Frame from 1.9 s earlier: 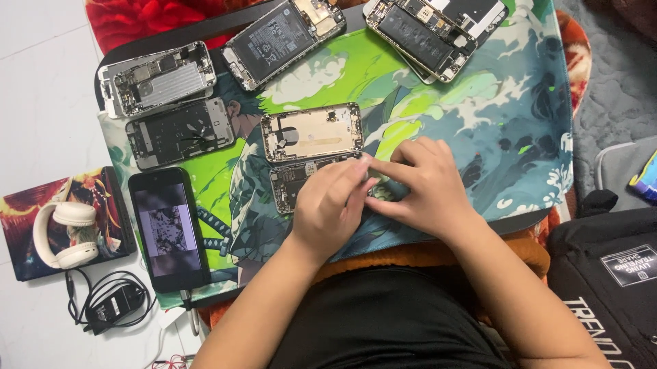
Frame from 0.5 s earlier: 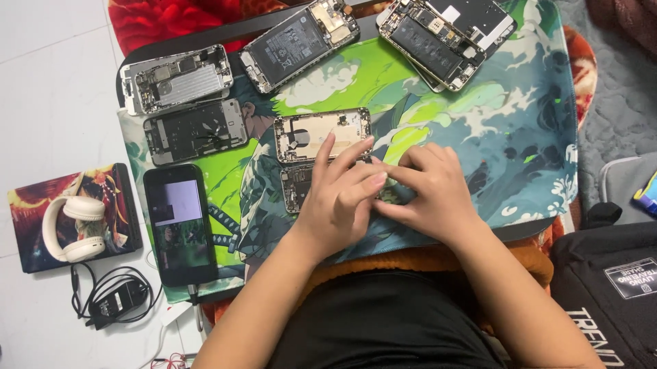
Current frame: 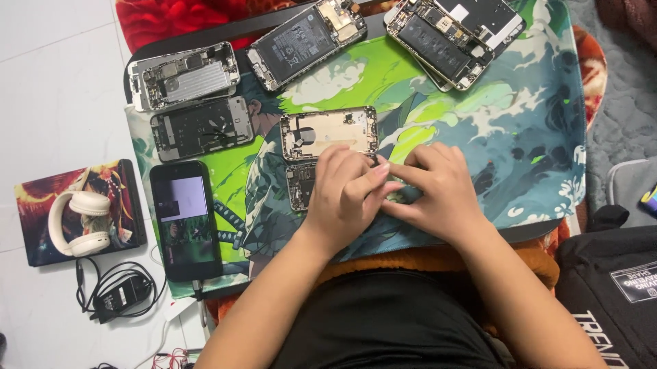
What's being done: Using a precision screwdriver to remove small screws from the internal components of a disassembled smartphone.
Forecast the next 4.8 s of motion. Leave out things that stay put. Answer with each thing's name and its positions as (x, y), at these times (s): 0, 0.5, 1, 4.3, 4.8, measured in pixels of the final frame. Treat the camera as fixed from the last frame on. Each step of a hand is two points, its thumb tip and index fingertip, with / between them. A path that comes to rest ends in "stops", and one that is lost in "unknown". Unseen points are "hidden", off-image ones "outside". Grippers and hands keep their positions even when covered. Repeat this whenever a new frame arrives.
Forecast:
small grey precision screwdriver: hidden (327, 171) (232, 191) hidden (142, 247)
left hand: (395, 179)/(386, 167) (344, 172)/(320, 151) (261, 196)/(206, 175) unknown

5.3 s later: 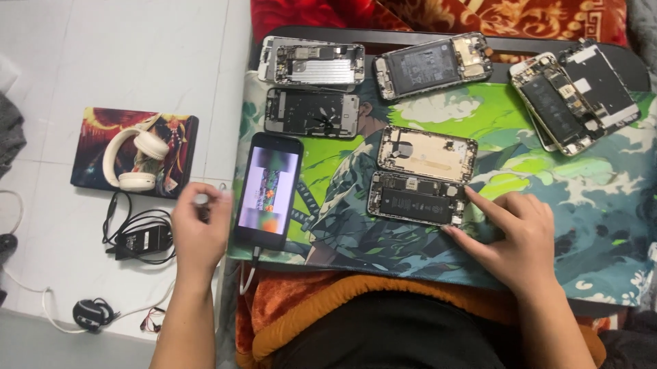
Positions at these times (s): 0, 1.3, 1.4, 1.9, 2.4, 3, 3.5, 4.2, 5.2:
small grey precision screwdriver: (202, 204) (384, 164) (390, 168) (371, 181) (417, 157) (420, 170) (421, 172) hidden (423, 178)
left hand: (228, 201)/(220, 199) (395, 177)/(378, 146) (395, 178)/(383, 152) (378, 189)/(362, 167) (425, 170)/(417, 139) (424, 175)/(421, 153) (422, 178)/(422, 156) (409, 204)/(440, 175) (414, 194)/(431, 159)
right hand: (453, 228)/(468, 191) (441, 232)/(457, 183) (424, 233)/(440, 175) (420, 223)/(436, 174) (421, 233)/(437, 181) (427, 231)/(446, 183) stops

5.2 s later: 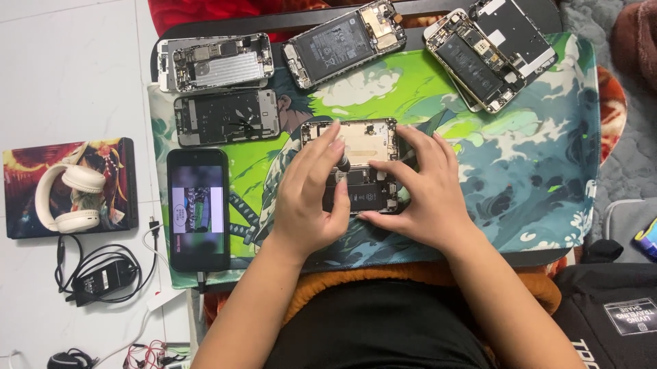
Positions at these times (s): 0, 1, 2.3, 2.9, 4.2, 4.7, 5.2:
small grey precision screwdriver: (343, 166) (314, 161) (351, 162) (354, 162) hidden (349, 172) (321, 168)
left hand: (341, 183)/(341, 146) (328, 167)/(293, 145) (361, 169)/(347, 142) (361, 168)/(351, 143) (354, 190)/(380, 159) (359, 175)/(347, 157) (330, 170)/(302, 153)
right hand: (364, 216)/(375, 164) (344, 169)/(347, 162) (370, 215)/(378, 164) (370, 215)/(379, 165) (371, 215)/(380, 166) (368, 201)/(380, 163) (352, 158)/(358, 159)

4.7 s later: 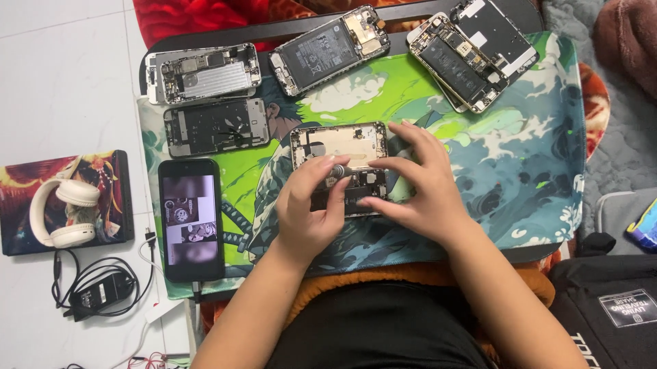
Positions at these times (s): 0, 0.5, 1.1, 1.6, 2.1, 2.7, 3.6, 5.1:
small grey precision screwdriver: (337, 173) (309, 170) (302, 166) (317, 167) (312, 167) (313, 166) (314, 164) hidden
left hand: (348, 176)/(334, 159) (319, 171)/(289, 156) (319, 168)/(286, 147) (331, 172)/(304, 149) (326, 171)/(296, 150) (328, 174)/(297, 153) (328, 171)/(298, 149) (381, 198)/(387, 188)
right hand: (359, 202)/(369, 163) (342, 159)/(347, 160) (385, 156)/(386, 156) (349, 210)/(353, 152) (345, 214)/(347, 150) (349, 213)/(344, 154) (361, 218)/(357, 168) (385, 213)/(381, 164)

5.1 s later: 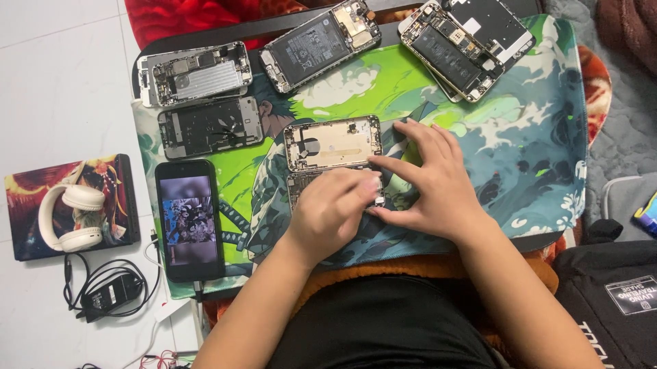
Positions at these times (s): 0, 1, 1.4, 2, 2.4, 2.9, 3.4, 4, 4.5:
small grey precision screwdriver: hidden hidden hidden (341, 171) (323, 169) (283, 167) (295, 165) (355, 176) (360, 178)
left hand: (372, 193)/(374, 183) (363, 205)/(386, 185) (365, 198)/(378, 174) (350, 182)/(329, 155) (333, 178)/(302, 149) (297, 172)/(248, 153) (309, 171)/(266, 148) (364, 186)/(356, 160) (366, 186)/(364, 163)
right hand: (378, 208)/(372, 158) (383, 205)/(371, 160) (375, 207)/(372, 160) (374, 213)/(368, 162) (351, 179)/(352, 177) (334, 154)/(332, 154) (388, 156)/(383, 155) (369, 212)/(367, 160) (369, 212)/(367, 161)

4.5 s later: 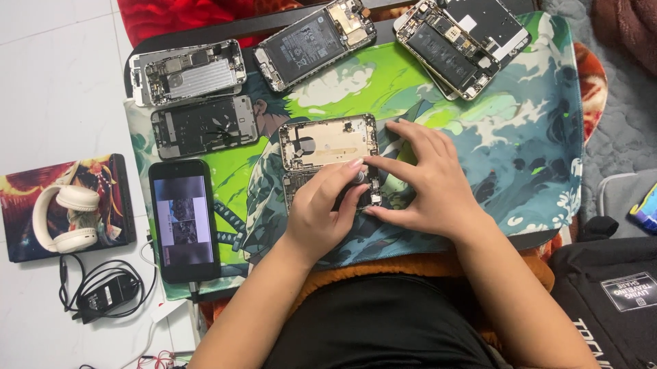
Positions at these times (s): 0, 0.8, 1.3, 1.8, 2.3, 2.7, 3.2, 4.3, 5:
small grey precision screwdriver: (359, 176) hidden hidden (324, 169) (291, 165) (281, 165) (306, 166) (360, 192) hidden
left hand: (365, 183)/(363, 161) (360, 210)/(391, 193) (357, 205)/(383, 186) (334, 177)/(304, 149) (307, 170)/(261, 149) (296, 170)/(251, 150) (322, 175)/(285, 149) (367, 201)/(361, 178) (366, 216)/(379, 204)
right hand: (369, 210)/(366, 158) (372, 205)/(365, 160) (370, 208)/(365, 160) (362, 197)/(362, 169) (345, 161)/(345, 162) (337, 152)/(339, 151) (380, 180)/(378, 150) (380, 208)/(364, 171) (385, 206)/(364, 171)

